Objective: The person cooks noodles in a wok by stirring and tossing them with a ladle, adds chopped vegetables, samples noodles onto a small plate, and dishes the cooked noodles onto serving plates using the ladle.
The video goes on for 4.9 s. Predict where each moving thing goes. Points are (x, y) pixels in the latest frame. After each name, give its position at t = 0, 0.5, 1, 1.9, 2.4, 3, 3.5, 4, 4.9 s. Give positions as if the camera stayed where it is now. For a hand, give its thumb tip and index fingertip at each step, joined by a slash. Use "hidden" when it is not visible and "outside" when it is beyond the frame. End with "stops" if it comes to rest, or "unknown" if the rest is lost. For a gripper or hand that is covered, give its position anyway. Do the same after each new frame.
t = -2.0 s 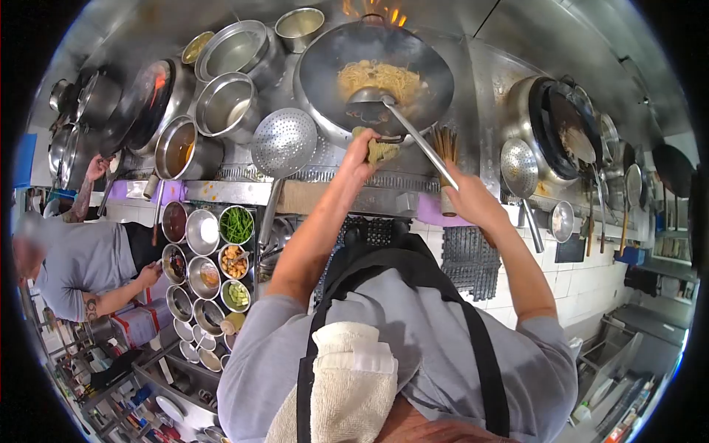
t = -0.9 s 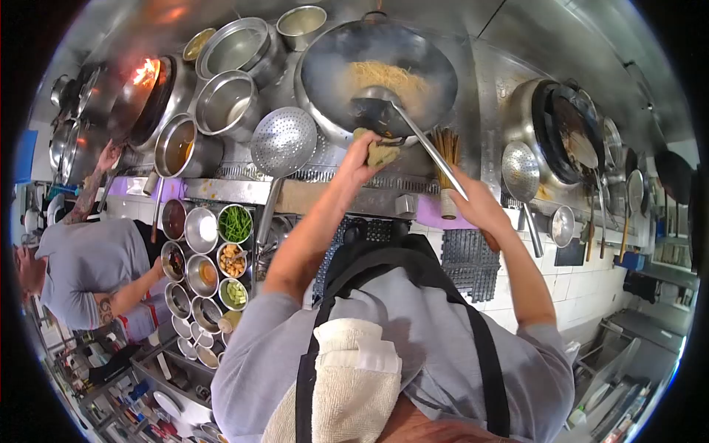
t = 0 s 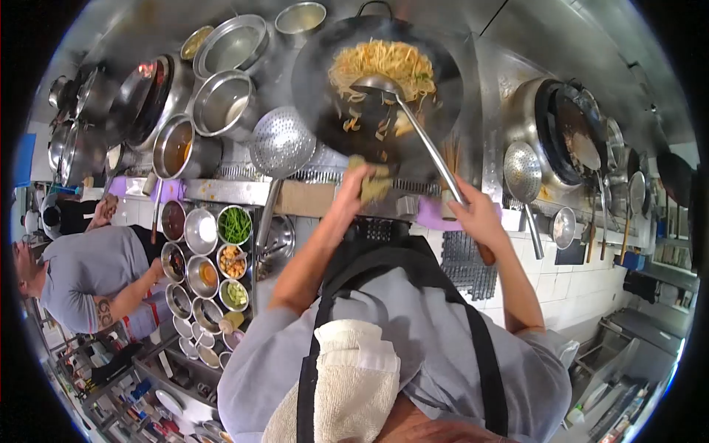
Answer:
black wok: (377, 91) (377, 89) (379, 68) (375, 89) (380, 70) (375, 74) stops
long steel ladle: (427, 141) (424, 131) (431, 138) (423, 145) (419, 158) (451, 157) (467, 173) stops
olive-green cloth: (373, 183) (373, 186) (375, 136) (369, 181) (375, 136) (318, 182) (314, 192) stops
stir-fried noodles: (382, 68) (384, 49) (372, 80) (383, 70) (382, 75) (379, 82) stops
left hand: (372, 167)/(381, 164) (371, 176)/(379, 169) (373, 122)/(380, 121) (365, 168)/(374, 164) (373, 122)/(382, 120) (321, 201)/(308, 172) (344, 331)/(339, 326) (351, 380)/(348, 377) outside
right hand: (452, 204)/(456, 177) (445, 185)/(449, 158) (434, 206)/(445, 185) (446, 209)/(453, 180) (429, 223)/(439, 200) (443, 207)/(452, 194) (456, 196)/(461, 187) (322, 340)/(319, 331) (329, 362)/(334, 359)

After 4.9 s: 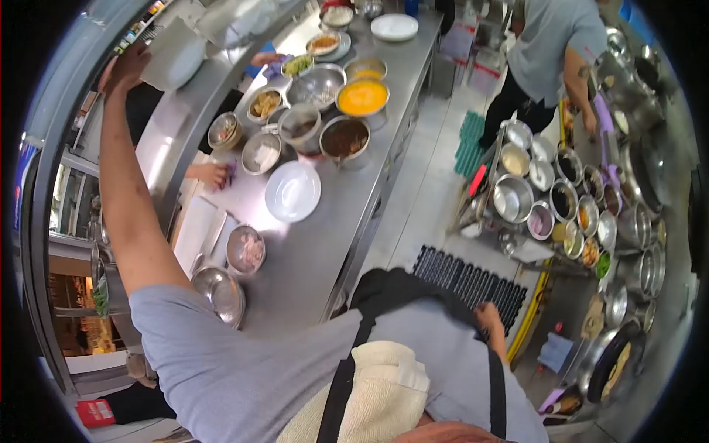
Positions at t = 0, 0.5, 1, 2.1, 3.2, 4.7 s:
white square dish: (172, 55) (161, 59) (186, 49) (545, 296) (616, 318) (646, 344)
stir-fried noodles: (617, 369) (617, 369) (617, 369) (617, 369) (617, 369) (632, 376)
left hand: (145, 50)/(145, 44) (156, 45)/(156, 43) (155, 51)/(154, 35) (542, 296)/(543, 283) (619, 317)/(618, 306) (654, 334)/(649, 334)
right hand: (477, 308)/(477, 314) (479, 295)/(479, 298) (489, 282)/(491, 277) (554, 279)/(555, 275) (603, 416)/(605, 408) unknown

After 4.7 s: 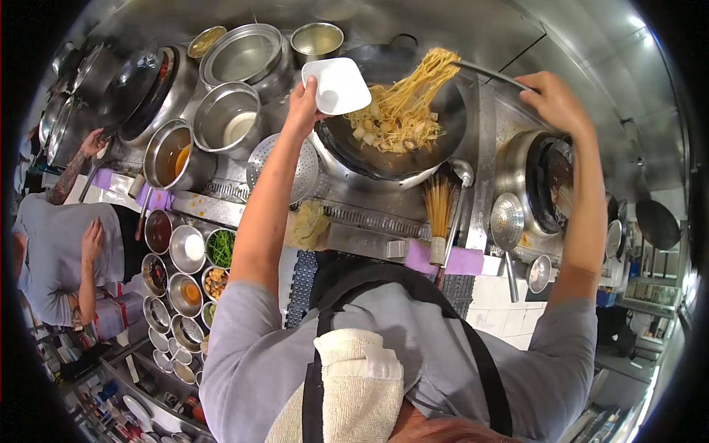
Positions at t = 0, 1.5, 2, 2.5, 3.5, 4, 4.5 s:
white square dish: (337, 86) (384, 84) (378, 79) (394, 97) (378, 46) (349, 66) (355, 91)
metal tongs: (493, 74) (462, 61) (458, 88) (463, 89) (434, 99) (438, 106) (530, 42)
stir-fried noodles: (401, 111) (404, 129) (404, 129) (404, 129) (396, 118) (393, 118) (409, 120)
left hand: (314, 76)/(320, 78) (356, 73)/(371, 78) (350, 65)/(363, 71) (367, 85)/(379, 90) (347, 34)/(361, 38) (318, 58)/(334, 61) (330, 80)/(341, 84)
right hand: (525, 94)/(521, 81) (509, 68)/(501, 48) (485, 110)/(479, 94) (501, 103)/(489, 83) (455, 113)/(455, 104) (450, 114)/(448, 110) (562, 71)/(558, 55)

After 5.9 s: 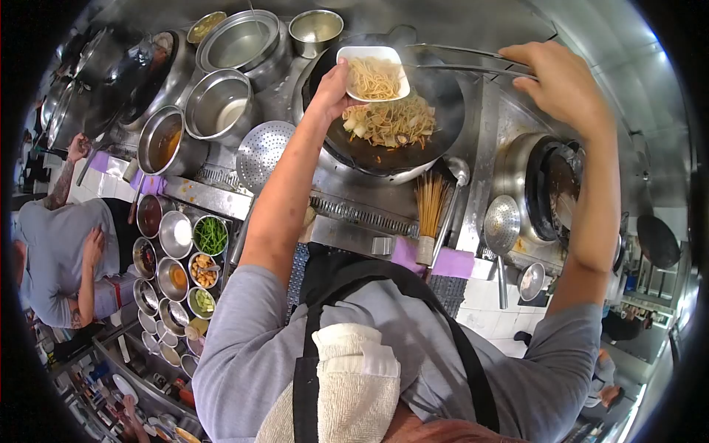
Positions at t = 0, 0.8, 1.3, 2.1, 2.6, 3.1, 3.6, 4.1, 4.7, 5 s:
white square dish: (373, 74) (354, 66) (370, 84) (360, 64) (329, 45) (326, 63) (320, 67) (316, 73) (317, 74) (330, 73)
metal tongs: (465, 59) (459, 69) (447, 63) (468, 20) (396, 96) (387, 98) (446, 102) (406, 98) (403, 104) (452, 74)
left hand: (345, 58)/(362, 65) (323, 51)/(341, 57) (341, 71)/(359, 75) (326, 53)/(347, 56) (291, 38)/(313, 39) (291, 54)/(312, 55) (284, 60)/(306, 62) (280, 68)/(301, 69) (284, 68)/(303, 69) (297, 65)/(316, 66)
right hand: (522, 79)/(511, 50) (485, 101)/(484, 86) (494, 80)/(482, 59) (523, 47)/(514, 18) (412, 107)/(419, 110) (408, 112)/(408, 105) (466, 115)/(470, 106) (425, 114)/(433, 108) (423, 122)/(422, 128) (486, 107)/(476, 104)

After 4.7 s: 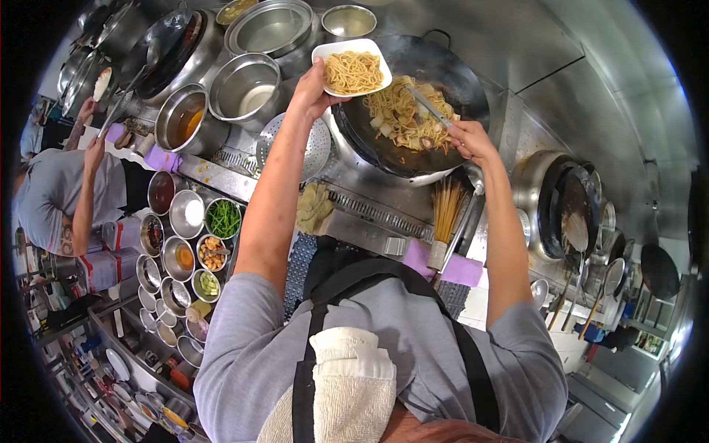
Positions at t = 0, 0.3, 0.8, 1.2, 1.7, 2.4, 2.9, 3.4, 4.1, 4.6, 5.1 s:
white square dish: (351, 69) (364, 69) (402, 80) (400, 79) (391, 71) (353, 63) (343, 62) (363, 81) (372, 99) (383, 93) (391, 83)
metal tongs: (432, 109) (486, 85) (617, 58) (493, 60) (461, 53) (463, 90) (416, 106) (509, 60) (435, 118) (423, 114) (460, 136)
left hand: (319, 58)/(337, 61) (333, 56)/(350, 61) (375, 63)/(389, 70) (370, 61)/(387, 68) (359, 55)/(378, 59) (317, 52)/(339, 54) (307, 51)/(329, 52) (336, 65)/(353, 71) (344, 82)/(361, 87) (356, 77)/(371, 81) (363, 68)/(380, 74)
right hand: (450, 128)/(448, 134) (515, 121)/(506, 117) (637, 89)/(615, 72) (540, 97)/(524, 88) (505, 63)/(501, 52) (495, 116)/(496, 108) (437, 121)/(442, 117) (548, 112)/(547, 98) (480, 159)/(481, 132) (462, 155)/(463, 133) (497, 187)/(502, 164)

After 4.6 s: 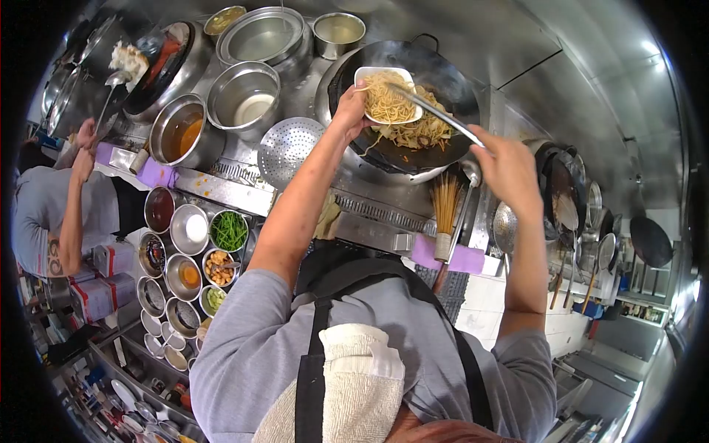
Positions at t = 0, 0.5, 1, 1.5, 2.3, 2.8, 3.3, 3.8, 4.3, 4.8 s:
white square dish: (388, 96) (395, 86) (381, 75) (385, 99) (256, 339) outside outside outside hidden hidden
metal tongs: (439, 113) (470, 131) (464, 122) (446, 115) (450, 160) (232, 332) (262, 419) (260, 388) (273, 290) hidden
left hand: (362, 81)/(375, 85) (368, 73)/(383, 79) (356, 61)/(368, 66) (358, 85)/(372, 89) (234, 365)/(236, 339) outside outside outside outside (295, 355)/(288, 342)
right hand: (476, 148)/(474, 128) (507, 172)/(508, 152) (500, 170)/(500, 155) (481, 150)/(482, 131) (460, 187)/(468, 173) (276, 337)/(278, 331) (268, 429)/(268, 417) (274, 395)/(282, 394) (277, 292)/(282, 296) (307, 304)/(305, 296)

